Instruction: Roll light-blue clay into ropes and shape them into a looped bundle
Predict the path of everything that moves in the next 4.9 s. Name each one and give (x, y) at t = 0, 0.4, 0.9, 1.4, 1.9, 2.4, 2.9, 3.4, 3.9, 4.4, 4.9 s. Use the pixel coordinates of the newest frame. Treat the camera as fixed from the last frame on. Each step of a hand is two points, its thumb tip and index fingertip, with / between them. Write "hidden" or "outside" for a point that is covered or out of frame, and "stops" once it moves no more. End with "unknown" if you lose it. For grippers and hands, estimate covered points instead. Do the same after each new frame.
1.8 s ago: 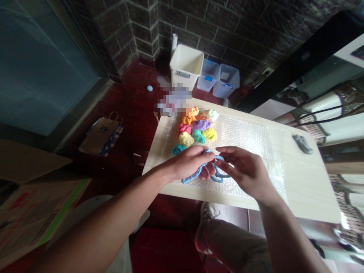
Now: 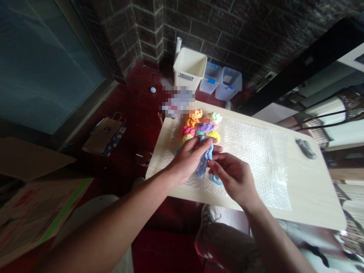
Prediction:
light-blue looped rope bundle: (205, 159) (208, 157) (207, 154) (202, 150) (203, 147) (204, 148) (205, 149) (207, 152) (206, 151) (208, 151) (208, 147)
left hand: (215, 138)/(216, 142) (220, 144)/(220, 145) (220, 141)/(218, 145) (213, 132)/(207, 131) (218, 139)/(216, 138) (218, 141)/(216, 139) (220, 144)/(219, 142) (225, 146)/(223, 145) (223, 146)/(221, 144) (224, 154)/(220, 147) (224, 152)/(217, 145)
right hand: (209, 164)/(208, 161) (214, 160)/(212, 158) (211, 162)/(211, 157) (205, 167)/(204, 165) (210, 164)/(207, 160) (214, 159)/(208, 159) (213, 159)/(208, 160) (214, 161)/(213, 161) (213, 160)/(212, 160) (218, 156)/(214, 161) (217, 158)/(216, 158)

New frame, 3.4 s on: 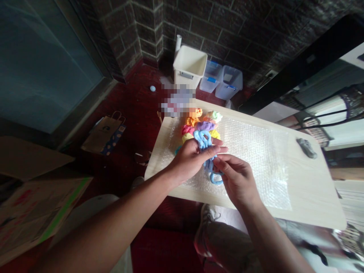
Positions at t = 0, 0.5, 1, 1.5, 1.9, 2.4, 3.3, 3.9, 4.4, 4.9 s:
light-blue looped rope bundle: (207, 151) (206, 150) (209, 150) (208, 146) (208, 145) (205, 142) (202, 140) (202, 139) (203, 141) (206, 148)
left hand: (225, 146)/(224, 144) (224, 145)/(221, 143) (224, 154)/(220, 146) (224, 152)/(217, 144) (223, 150)/(220, 145) (221, 144)/(215, 138) (222, 145)/(209, 137) (222, 150)/(209, 137) (219, 156)/(211, 140) (217, 165)/(214, 147)
right hand: (215, 160)/(214, 160) (213, 160)/(212, 159) (219, 156)/(214, 161) (217, 158)/(216, 158) (219, 156)/(218, 156) (216, 158)/(215, 155) (210, 161)/(212, 159) (213, 164)/(215, 160) (214, 169)/(211, 168) (212, 174)/(215, 172)

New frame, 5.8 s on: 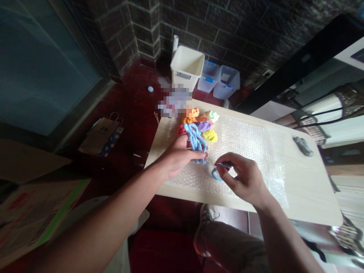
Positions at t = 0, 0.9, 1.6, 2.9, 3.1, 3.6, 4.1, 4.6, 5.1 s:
light-blue looped rope bundle: (197, 142) (212, 145) (229, 142) (227, 141) (227, 140) (221, 139) (221, 136) (224, 140) (224, 141)
left hand: (211, 155)/(205, 144) (231, 147)/(218, 141) (248, 147)/(234, 136) (249, 149)/(238, 138) (249, 147)/(238, 137) (242, 162)/(236, 127) (240, 155)/(225, 122) (244, 162)/(228, 127) (243, 165)/(228, 128)
right hand: (217, 169)/(216, 167) (222, 168)/(217, 166) (244, 163)/(239, 159) (234, 169)/(231, 164) (233, 167)/(229, 163) (248, 157)/(236, 148) (245, 158)/(239, 155) (243, 160)/(238, 158) (242, 160)/(235, 161)

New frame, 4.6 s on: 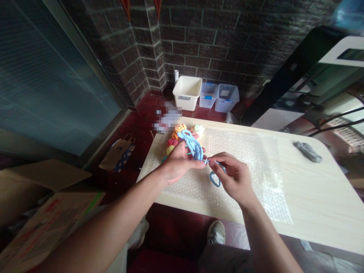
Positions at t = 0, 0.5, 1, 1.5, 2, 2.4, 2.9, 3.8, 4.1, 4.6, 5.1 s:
light-blue looped rope bundle: (194, 147) (194, 148) (194, 150) (194, 151) (195, 154) (196, 159) (196, 161) (194, 152) stops
left hand: (208, 165)/(201, 136) (208, 168)/(202, 138) (209, 168)/(201, 141) (209, 170)/(201, 142) (208, 172)/(203, 146) (209, 173)/(206, 155) (205, 171)/(205, 159) (209, 159)/(204, 152) (207, 156)/(202, 149) (206, 154)/(202, 146) (208, 156)/(203, 149)
right hand: (210, 164)/(206, 163) (209, 164)/(204, 165) (207, 165)/(205, 166) (208, 169)/(204, 164) (207, 166)/(207, 164) (207, 169)/(204, 161) (207, 168)/(202, 166) (201, 167)/(199, 171) (202, 164)/(200, 164) (202, 164)/(199, 161) (198, 169)/(201, 169)

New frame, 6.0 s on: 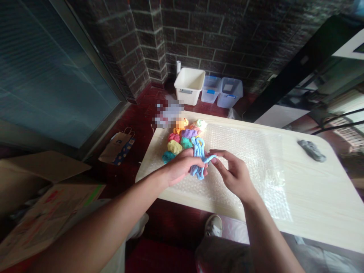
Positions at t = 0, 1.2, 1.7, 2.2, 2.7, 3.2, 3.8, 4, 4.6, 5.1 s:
light-blue looped rope bundle: (199, 158) (199, 163) (198, 164) (197, 164) (197, 164) (198, 165) (198, 165) (199, 165) (200, 168) (199, 165)
left hand: (207, 166)/(210, 159) (215, 166)/(212, 165) (212, 170)/(208, 169) (214, 161)/(209, 164) (215, 163)/(207, 165) (215, 165)/(208, 168) (217, 165)/(208, 167) (215, 162)/(210, 166) (215, 168)/(210, 170) (217, 170)/(211, 168)
right hand: (212, 159)/(209, 156) (211, 163)/(209, 159) (212, 165)/(210, 161) (215, 163)/(208, 161) (213, 164)/(206, 162) (213, 165)/(208, 163) (212, 164)/(212, 156) (213, 163)/(212, 157) (218, 161)/(212, 154) (219, 159)/(216, 156)

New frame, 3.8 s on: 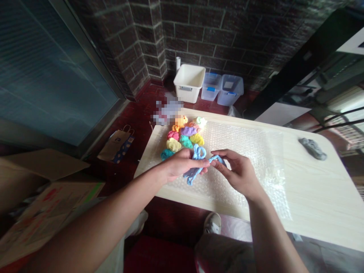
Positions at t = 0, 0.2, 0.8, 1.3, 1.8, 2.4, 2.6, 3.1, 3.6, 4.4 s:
light-blue looped rope bundle: (197, 163) (198, 163) (199, 166) (198, 163) (199, 164) (199, 171) (199, 171) (200, 170) (199, 168) (200, 162)
left hand: (216, 164)/(207, 166) (214, 160)/(209, 164) (215, 166)/(210, 168) (217, 168)/(210, 166) (217, 168)/(210, 166) (221, 166)/(214, 171) (221, 168)/(213, 173) (221, 167)/(212, 171) (219, 163)/(211, 169) (215, 154)/(211, 158)
right hand: (212, 162)/(211, 154) (213, 161)/(212, 155) (217, 159)/(212, 153) (219, 157)/(216, 154) (219, 158)/(218, 159) (216, 160)/(216, 156) (216, 162)/(215, 158) (215, 161)/(214, 153) (214, 163)/(213, 161) (211, 162)/(210, 152)

